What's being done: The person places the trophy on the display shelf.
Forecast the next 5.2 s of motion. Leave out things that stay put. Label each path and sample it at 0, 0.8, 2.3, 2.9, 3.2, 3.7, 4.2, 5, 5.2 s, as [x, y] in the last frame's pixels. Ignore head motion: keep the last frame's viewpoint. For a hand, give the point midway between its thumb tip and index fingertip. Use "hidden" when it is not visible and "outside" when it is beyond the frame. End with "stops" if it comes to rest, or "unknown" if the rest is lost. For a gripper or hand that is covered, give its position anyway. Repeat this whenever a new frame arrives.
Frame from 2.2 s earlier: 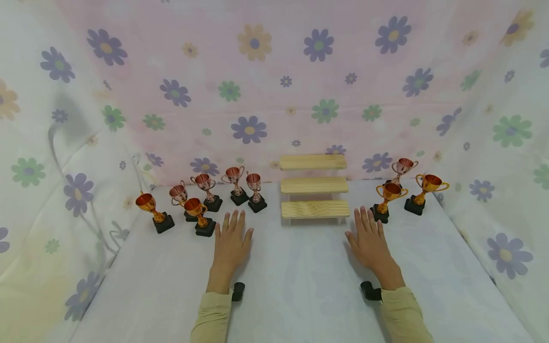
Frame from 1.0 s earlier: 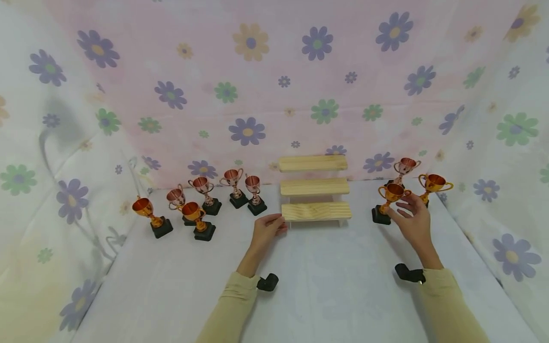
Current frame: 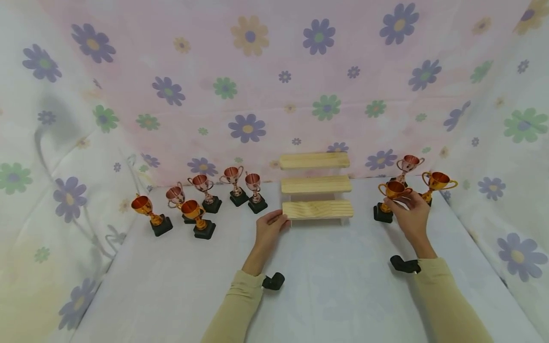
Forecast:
gold trophy with black base: [389, 201] [381, 195] [335, 164] [310, 150] [303, 145] [294, 142] stops
right hand: [385, 194] [377, 190] [331, 158] [307, 145] [298, 139] [288, 134] [281, 135] [287, 136] [300, 139]

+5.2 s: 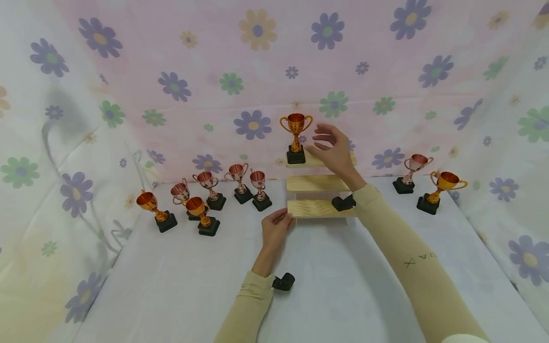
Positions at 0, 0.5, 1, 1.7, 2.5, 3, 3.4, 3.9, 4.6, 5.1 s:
gold trophy with black base: [437, 191] [437, 191] [437, 191] [437, 191] [437, 193] [436, 195] [428, 198] [409, 197] [376, 191] [357, 174]
right hand: [306, 136] [386, 127] [441, 164] [446, 172] [441, 180] [432, 185] [424, 191] [406, 189] [373, 179] [356, 162]

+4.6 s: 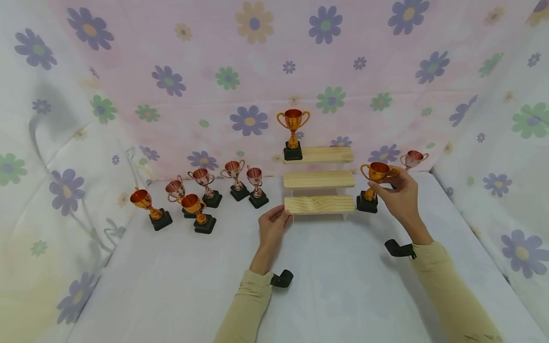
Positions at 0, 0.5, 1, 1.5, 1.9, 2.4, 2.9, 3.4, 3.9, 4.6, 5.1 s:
gold trophy with black base: [373, 187] [354, 170] [336, 145] [329, 140] [323, 138] [318, 135] stops
right hand: [370, 175] [353, 158] [333, 135] [325, 133] [319, 132] [313, 128] [311, 128] [310, 128] [349, 124] [437, 136] [439, 160]

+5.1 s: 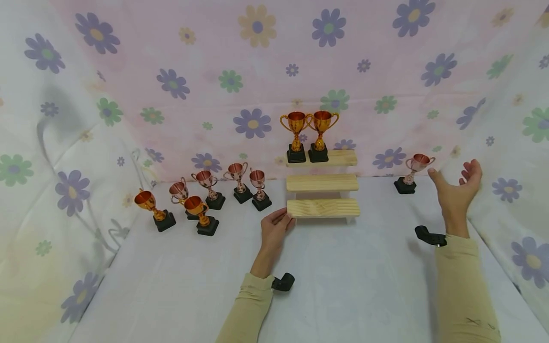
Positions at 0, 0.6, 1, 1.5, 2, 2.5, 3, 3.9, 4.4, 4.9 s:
rose-bronze trophy with black base: [412, 173] [411, 173] [414, 174] [414, 175] [411, 175] [410, 175] [411, 177] [397, 177] [382, 166] [372, 153]
right hand: [446, 163] [418, 166] [413, 163] [412, 162] [412, 162] [410, 162] [412, 165] [399, 165] [384, 154] [372, 139]

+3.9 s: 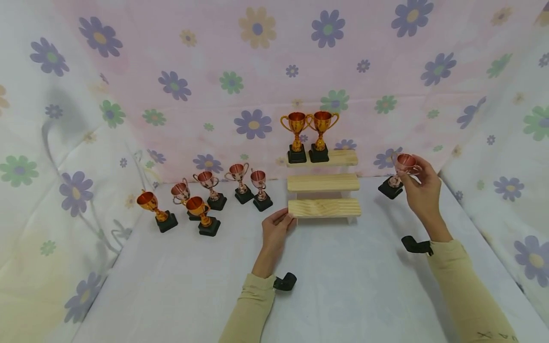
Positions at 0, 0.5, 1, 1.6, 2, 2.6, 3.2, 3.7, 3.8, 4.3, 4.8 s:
rose-bronze trophy with black base: [397, 176] [382, 166] [372, 152] [355, 137] [349, 137] stops
left hand: [285, 211] [285, 211] [285, 212] [285, 212] [285, 211] [285, 211] [286, 212] [264, 227] [252, 233] [183, 245] [143, 222]
right hand: [400, 164] [384, 153] [372, 138] [356, 123] [346, 124] [344, 123] [361, 128] [375, 171] [367, 188] [350, 213] [350, 209]

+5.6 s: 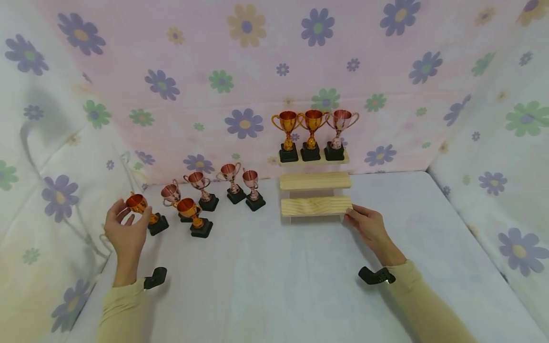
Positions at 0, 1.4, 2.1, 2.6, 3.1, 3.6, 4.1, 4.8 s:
gold trophy with black base: [148, 214] [143, 224] [146, 248] [175, 249] [223, 231] [263, 215] [295, 201] [325, 176]
left hand: [130, 202] [125, 209] [126, 236] [160, 237] [209, 220] [252, 204] [289, 189] [316, 159]

